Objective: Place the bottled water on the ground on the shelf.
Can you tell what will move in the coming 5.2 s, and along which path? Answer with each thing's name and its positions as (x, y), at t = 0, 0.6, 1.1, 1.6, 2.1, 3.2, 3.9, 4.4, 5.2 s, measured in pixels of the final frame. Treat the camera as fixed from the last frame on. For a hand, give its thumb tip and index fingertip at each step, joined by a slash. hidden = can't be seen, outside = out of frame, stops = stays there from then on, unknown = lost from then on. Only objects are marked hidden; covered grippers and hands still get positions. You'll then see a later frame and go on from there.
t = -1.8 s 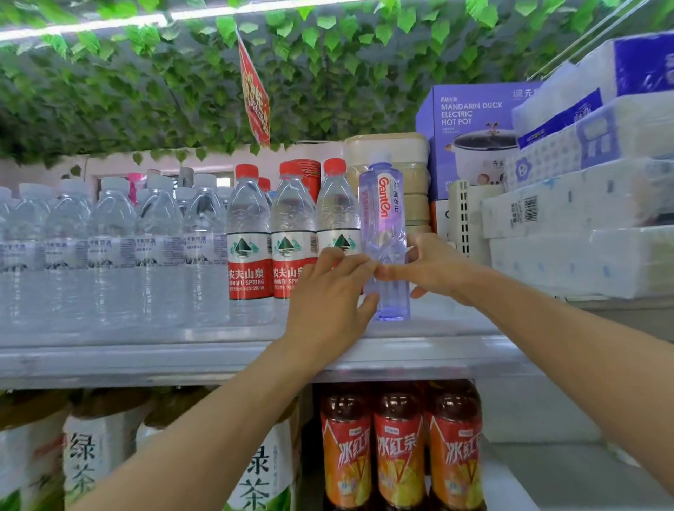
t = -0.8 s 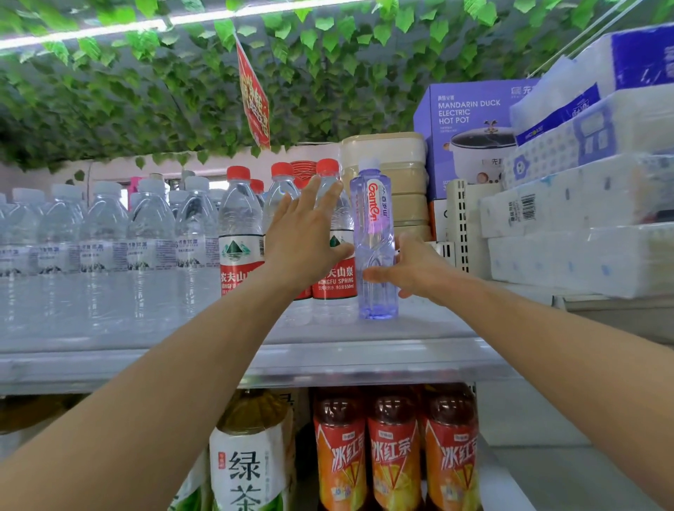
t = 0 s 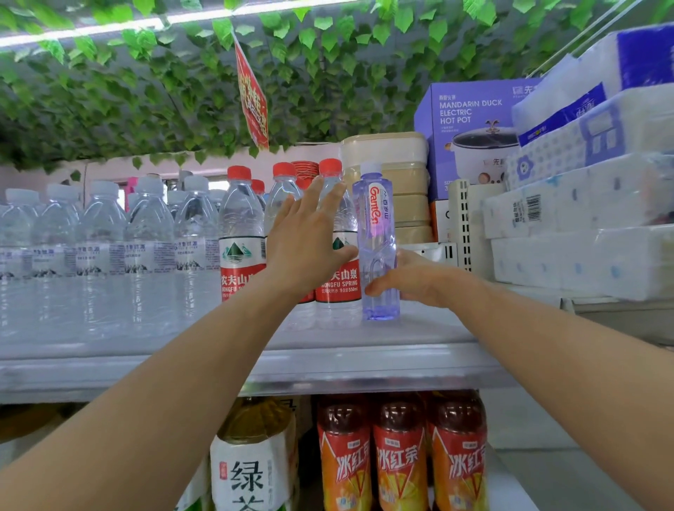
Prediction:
left hand: (357, 243)/(340, 174) (356, 244)/(339, 176) (350, 292)/(334, 242) outside outside outside outside outside outside/(331, 491)
right hand: (367, 299)/(366, 269) (367, 296)/(372, 265) (392, 286)/(391, 264) outside outside outside outside outside outside/(479, 458)

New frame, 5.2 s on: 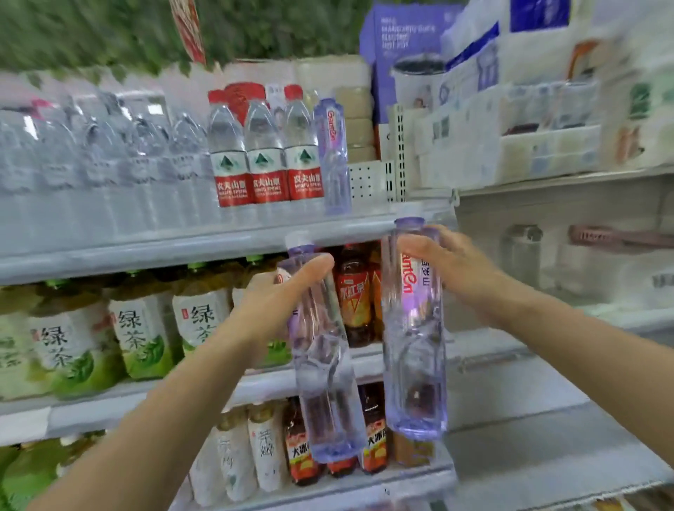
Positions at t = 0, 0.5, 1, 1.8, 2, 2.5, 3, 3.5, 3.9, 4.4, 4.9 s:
purple Ganten water bottle: (414, 321) (357, 150) (345, 136) (339, 150) stops
purple Ganten water bottle: (321, 350) (283, 231) (291, 215) (298, 217) (298, 218) (299, 218) (307, 193) (334, 164) (385, 117) (372, 149) (368, 151)
left hand: (329, 261)/(318, 281) (293, 146)/(293, 186) (299, 140)/(296, 178) (298, 144)/(302, 181) (298, 145)/(302, 182) (302, 146)/(305, 182) (312, 117)/(300, 172) (307, 82)/(324, 121) (328, 139)/(316, 114) (347, 198)/(351, 153) (350, 202)/(351, 155)
right hand: (395, 244)/(387, 240) (340, 76)/(341, 107) (332, 79)/(335, 95) (324, 183)/(343, 166) (325, 184)/(343, 165) (322, 184)/(344, 166) (292, 187)/(320, 165) (314, 172)/(316, 167) (363, 127)/(374, 118) (356, 181)/(364, 160) (355, 183)/(370, 166)

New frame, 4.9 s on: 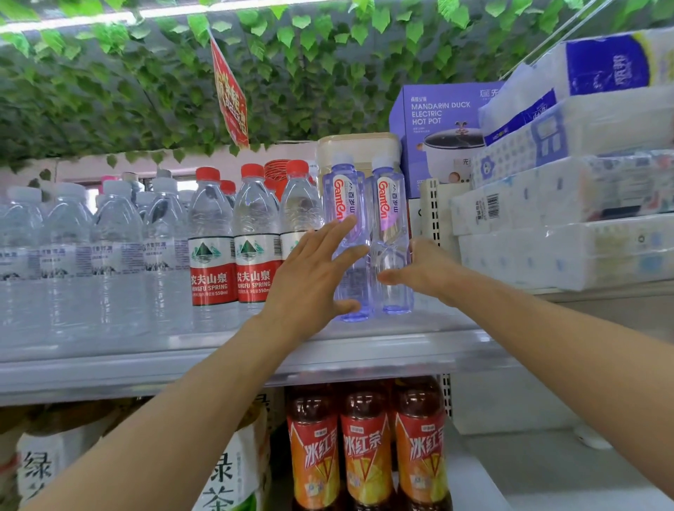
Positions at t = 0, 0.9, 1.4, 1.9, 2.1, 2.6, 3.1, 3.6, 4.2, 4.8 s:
left hand: (363, 304)/(366, 242) (377, 376)/(365, 353) outside outside outside outside outside outside outside (353, 355)/(330, 452)
right hand: (373, 275)/(394, 251) (420, 352)/(415, 332) outside outside outside outside outside outside outside (428, 300)/(394, 341)

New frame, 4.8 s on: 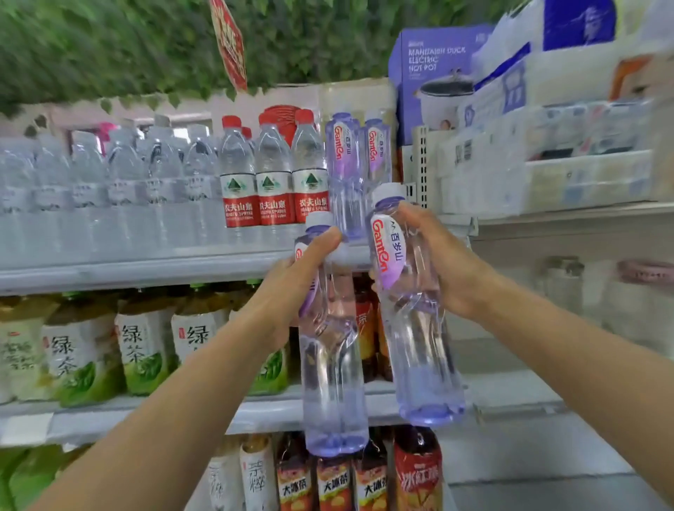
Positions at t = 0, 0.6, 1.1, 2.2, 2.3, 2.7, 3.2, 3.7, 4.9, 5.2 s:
purple Ganten water bottle: (412, 306) (408, 123) (385, 167) (373, 170) (373, 170) (371, 172) (367, 164) stops
purple Ganten water bottle: (330, 337) (327, 223) (331, 243) (336, 254) (335, 254) (335, 254) (332, 244) (348, 187) (391, 175) (388, 175)
left hand: (345, 233)/(332, 297) (326, 134)/(339, 166) (325, 154)/(340, 179) (329, 161)/(345, 189) (329, 161)/(344, 191) (329, 164)/(345, 194) (331, 155)/(339, 188) (288, 107)/(335, 140) (353, 207)/(341, 129) (354, 207)/(342, 129)
right hand: (393, 207)/(371, 232) (424, 39)/(400, 74) (394, 103)/(373, 128) (367, 195)/(398, 174) (366, 195)/(398, 173) (365, 196)/(395, 177) (371, 181)/(392, 167) (330, 211)/(339, 186) (369, 208)/(392, 181) (368, 207)/(396, 177)

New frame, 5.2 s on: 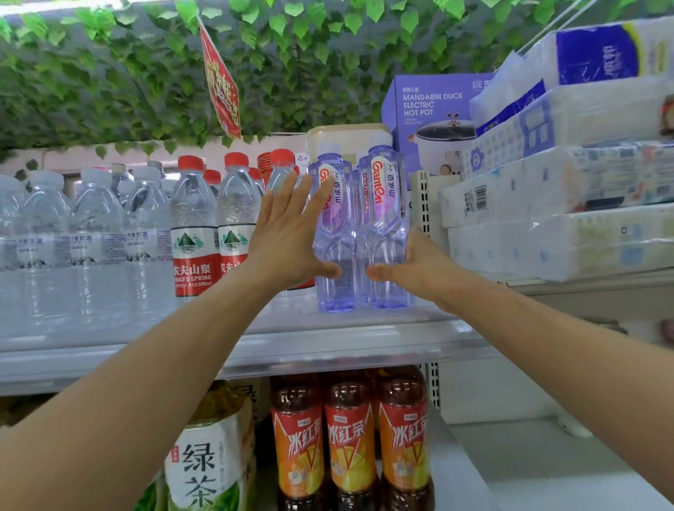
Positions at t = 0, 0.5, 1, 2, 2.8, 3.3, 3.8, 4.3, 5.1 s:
left hand: (345, 267)/(328, 170) (344, 268)/(327, 173) (349, 287)/(328, 182) (347, 297)/(332, 191) (348, 211)/(345, 131) (340, 230)/(350, 150) (254, 287)/(227, 256) (257, 291)/(227, 274) (214, 292)/(191, 283)
right hand: (362, 266)/(397, 227) (361, 269)/(389, 228) (359, 276)/(388, 227) (360, 278)/(385, 231) (361, 279)/(389, 228) (362, 283)/(392, 225) (350, 284)/(397, 229) (283, 289)/(277, 292) (279, 296)/(276, 289)

